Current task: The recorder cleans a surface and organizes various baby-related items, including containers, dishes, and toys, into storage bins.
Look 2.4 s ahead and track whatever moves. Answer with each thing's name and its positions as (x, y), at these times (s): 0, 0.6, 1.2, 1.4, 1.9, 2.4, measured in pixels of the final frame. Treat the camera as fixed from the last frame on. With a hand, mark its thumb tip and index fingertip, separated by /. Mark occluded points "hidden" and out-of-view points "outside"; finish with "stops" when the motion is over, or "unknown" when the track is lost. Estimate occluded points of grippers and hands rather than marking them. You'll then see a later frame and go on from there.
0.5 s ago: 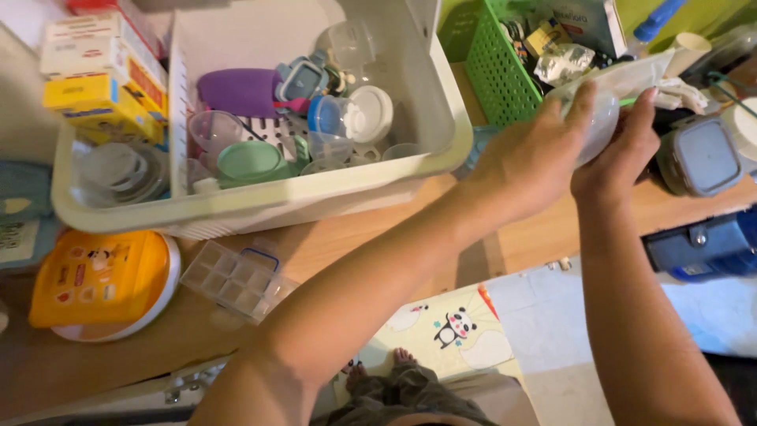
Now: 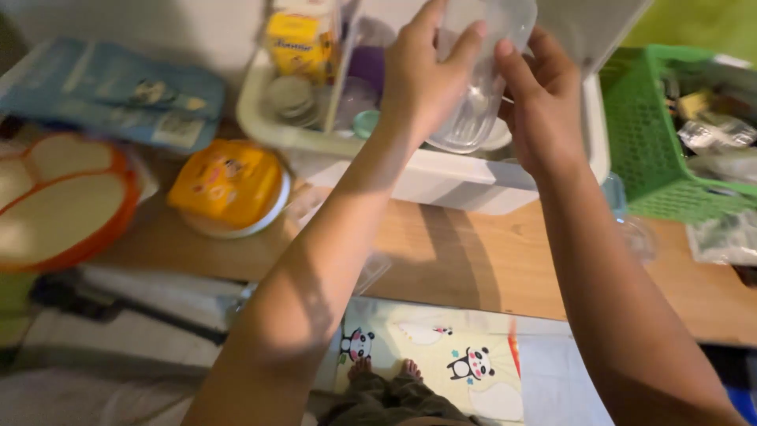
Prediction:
clear plastic container: (483, 71) (206, 137) (236, 165) stops
small mint green container: (367, 123) (367, 123) (367, 123) (367, 123) (413, 122) (475, 16)
left hand: (484, 28)/outside (206, 133)/(174, 115) (250, 30)/(242, 36) (376, 56)/(375, 58) (395, 105)/(392, 92) (451, 27)/outside
right hand: (504, 45)/(499, 23) (224, 179)/(230, 135) (298, 80)/(284, 80) (384, 90)/(382, 70) (391, 125)/(384, 92) (499, 30)/(486, 37)

